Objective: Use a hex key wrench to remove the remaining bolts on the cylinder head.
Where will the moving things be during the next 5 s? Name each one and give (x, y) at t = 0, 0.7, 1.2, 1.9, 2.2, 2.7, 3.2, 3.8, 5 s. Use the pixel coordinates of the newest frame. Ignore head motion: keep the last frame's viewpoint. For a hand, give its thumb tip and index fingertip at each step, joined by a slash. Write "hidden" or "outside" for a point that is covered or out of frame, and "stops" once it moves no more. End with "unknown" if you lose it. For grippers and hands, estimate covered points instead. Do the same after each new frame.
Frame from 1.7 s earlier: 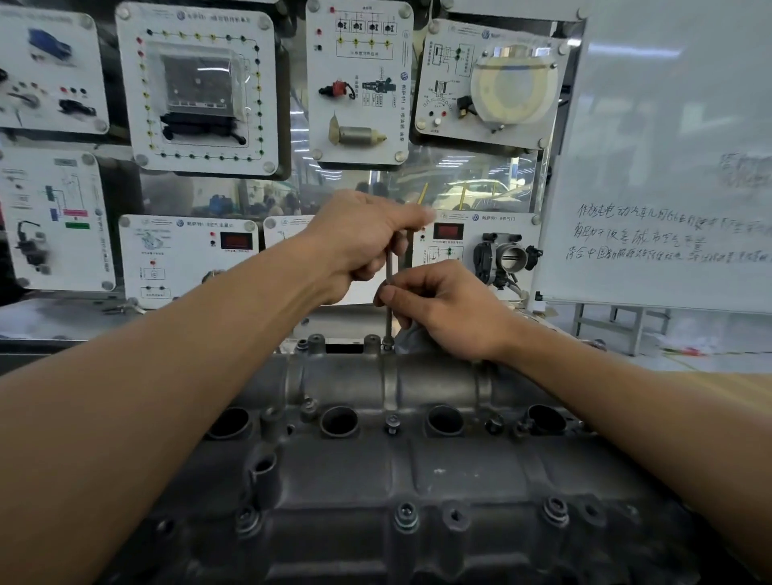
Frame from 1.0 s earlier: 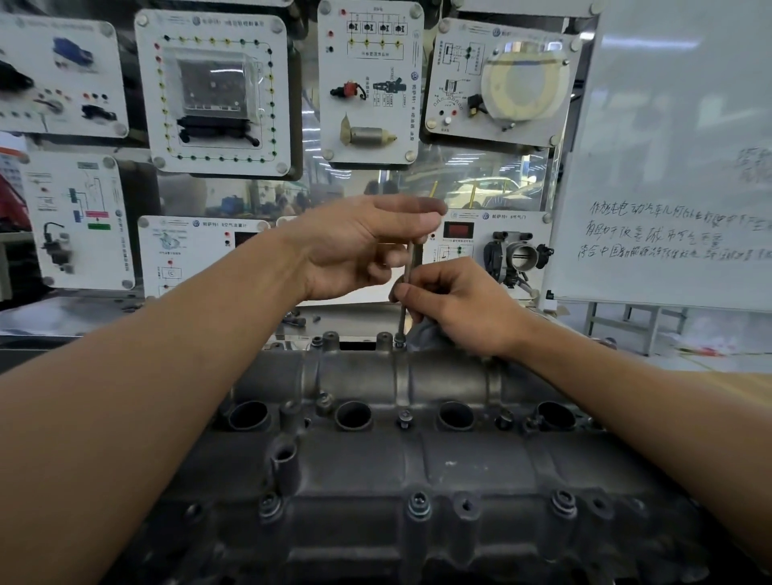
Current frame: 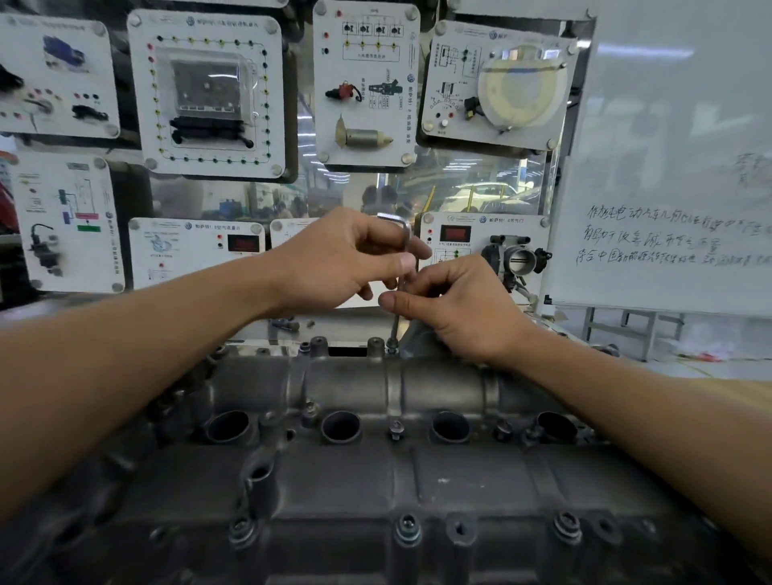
left hand: (410, 261)/(426, 259) (417, 262)/(396, 264) (397, 276)/(409, 272) (406, 271)/(419, 276) (409, 262)/(403, 271) (422, 256)/(413, 271) (415, 258)/(394, 270) (410, 253)/(406, 260) (376, 214)/(405, 230)
right hand: (383, 297)/(394, 312) (390, 305)/(396, 308) (391, 300)/(387, 315) (388, 303)/(391, 312) (389, 299)/(389, 308) (390, 298)/(397, 308) (386, 302)/(391, 305) (389, 293)/(395, 309) (374, 307)/(408, 332)

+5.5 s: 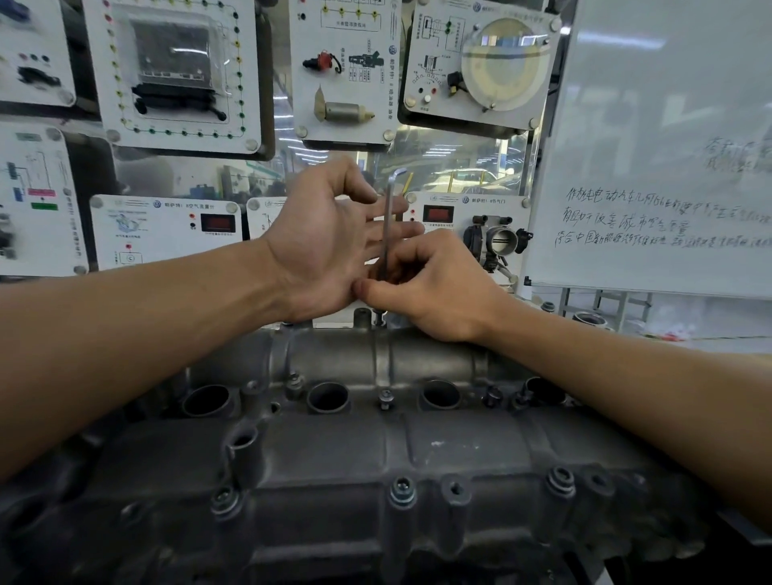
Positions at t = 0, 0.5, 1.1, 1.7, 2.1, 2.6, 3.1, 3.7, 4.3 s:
left hand: (374, 201)/(423, 218) (394, 210)/(421, 211) (400, 186)/(411, 203) (399, 213)/(408, 211) (405, 215)/(400, 222) (401, 224)/(386, 222) (395, 226)/(396, 218) (390, 223)/(402, 213) (385, 223)/(405, 208)
right hand: (358, 286)/(392, 305) (370, 276)/(383, 286) (376, 270)/(381, 282) (371, 273)/(374, 287) (374, 273)/(377, 289) (377, 276)/(381, 275) (383, 270)/(383, 276) stops

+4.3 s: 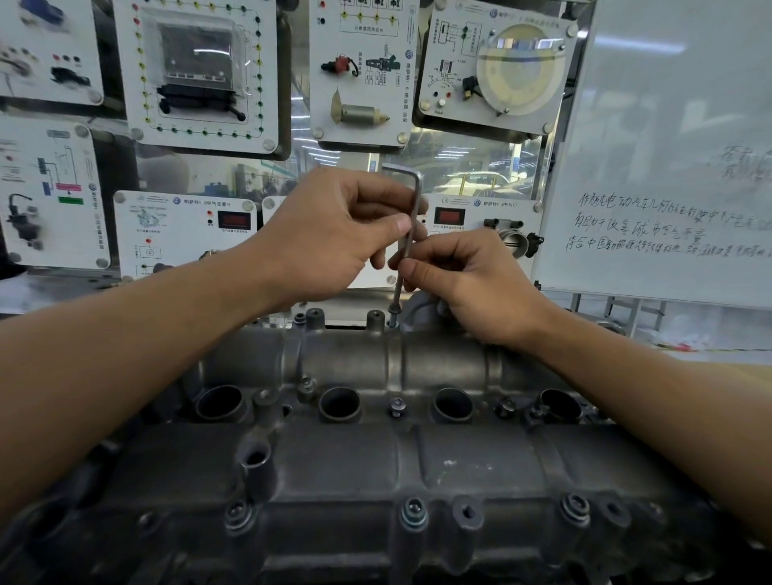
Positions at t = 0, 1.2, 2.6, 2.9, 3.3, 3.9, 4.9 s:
silver L-shaped hex key: (409, 236) (405, 238) (407, 243) (395, 232) (316, 228) (301, 244) (305, 247)
left hand: (401, 224)/(420, 210) (418, 235)/(402, 227) (423, 231)/(419, 218) (399, 202)/(403, 202) (328, 213)/(313, 212) (304, 231)/(313, 233) (312, 240)/(319, 235)
right hand: (401, 266)/(398, 280) (392, 273)/(397, 277) (394, 267)/(392, 272) (388, 254)/(385, 270) (306, 266)/(329, 290) (297, 276)/(311, 301) (292, 269)/(322, 298)

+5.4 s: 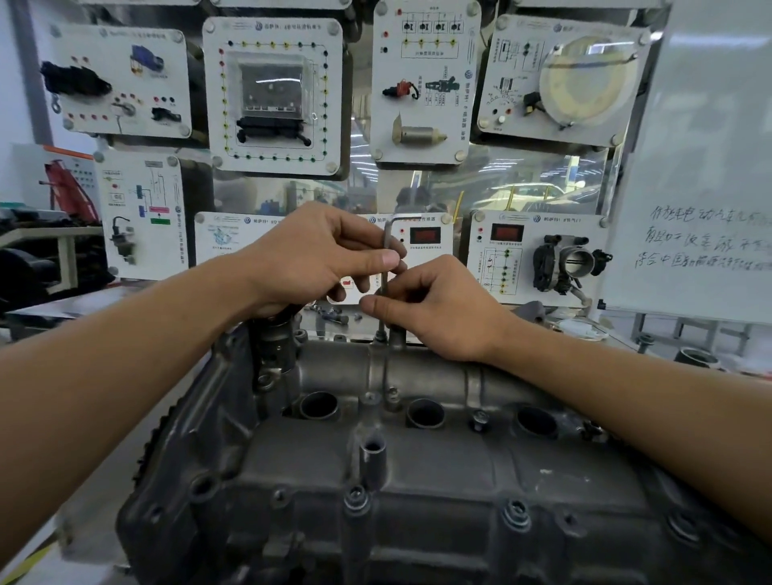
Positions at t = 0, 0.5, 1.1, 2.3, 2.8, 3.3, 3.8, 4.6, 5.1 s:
left hand: (400, 263)/(404, 260) (407, 264)/(390, 263) (399, 265)/(409, 260) (392, 256)/(407, 244) (401, 258)/(395, 244) (402, 258)/(380, 246) (399, 251)/(395, 242) (398, 253)/(395, 242) (389, 246)/(402, 245)
right hand: (364, 298)/(397, 329) (368, 298)/(382, 313) (376, 294)/(393, 325) (379, 290)/(387, 314) (372, 292)/(386, 314) (366, 292)/(378, 305) (367, 292)/(382, 314) (367, 289)/(387, 306) (379, 287)/(390, 320)

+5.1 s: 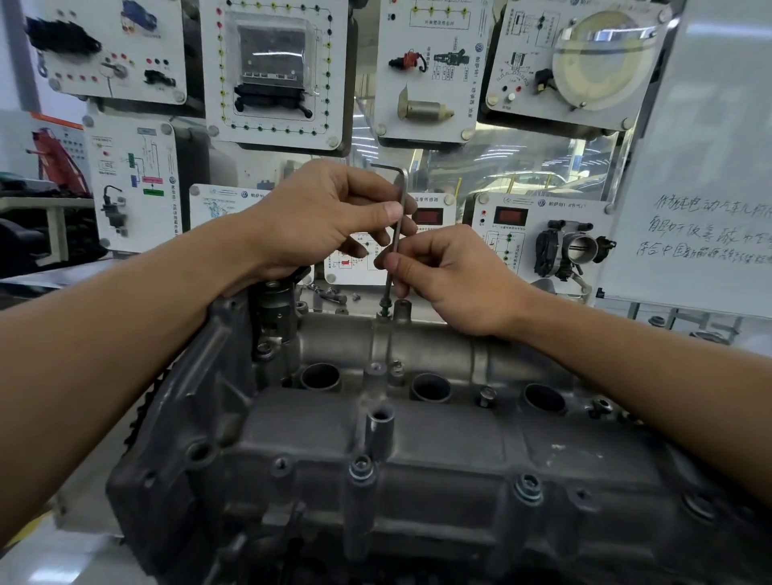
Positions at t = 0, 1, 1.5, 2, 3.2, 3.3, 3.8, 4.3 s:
left hand: (397, 214)/(411, 213) (411, 221)/(391, 216) (408, 218)/(407, 213) (402, 213)/(412, 206) (403, 213)/(413, 206) (394, 215)/(413, 205) (401, 214)/(411, 205) (410, 218)/(402, 216)
right hand: (384, 258)/(395, 293) (369, 266)/(382, 279) (380, 260)/(390, 285) (384, 259)/(387, 279) (386, 257)/(388, 279) (387, 255)/(385, 281) (386, 259)/(382, 270) (384, 258)/(385, 270)

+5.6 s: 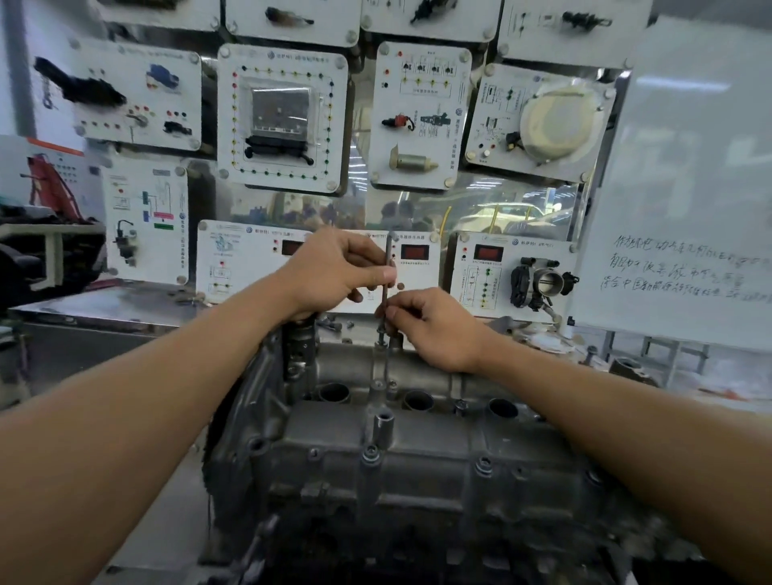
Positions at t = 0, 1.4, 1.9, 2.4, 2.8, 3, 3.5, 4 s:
silver L-shaped hex key: (386, 283) (390, 358) (380, 360) (384, 360) (387, 367) (385, 364) (378, 364) (383, 372)
left hand: (392, 276)/(393, 272) (400, 352)/(424, 330) (385, 343)/(413, 337) (400, 355)/(409, 341) (419, 366)/(400, 351) (394, 340)/(413, 328) (394, 352)/(407, 340) (425, 366)/(392, 358)
right hand: (390, 308)/(391, 327) (362, 419)/(360, 440) (368, 418)/(360, 421) (360, 407)/(363, 411) (371, 405)/(373, 402) (375, 397)/(372, 401) (373, 395)/(358, 410) (360, 405)/(384, 420)

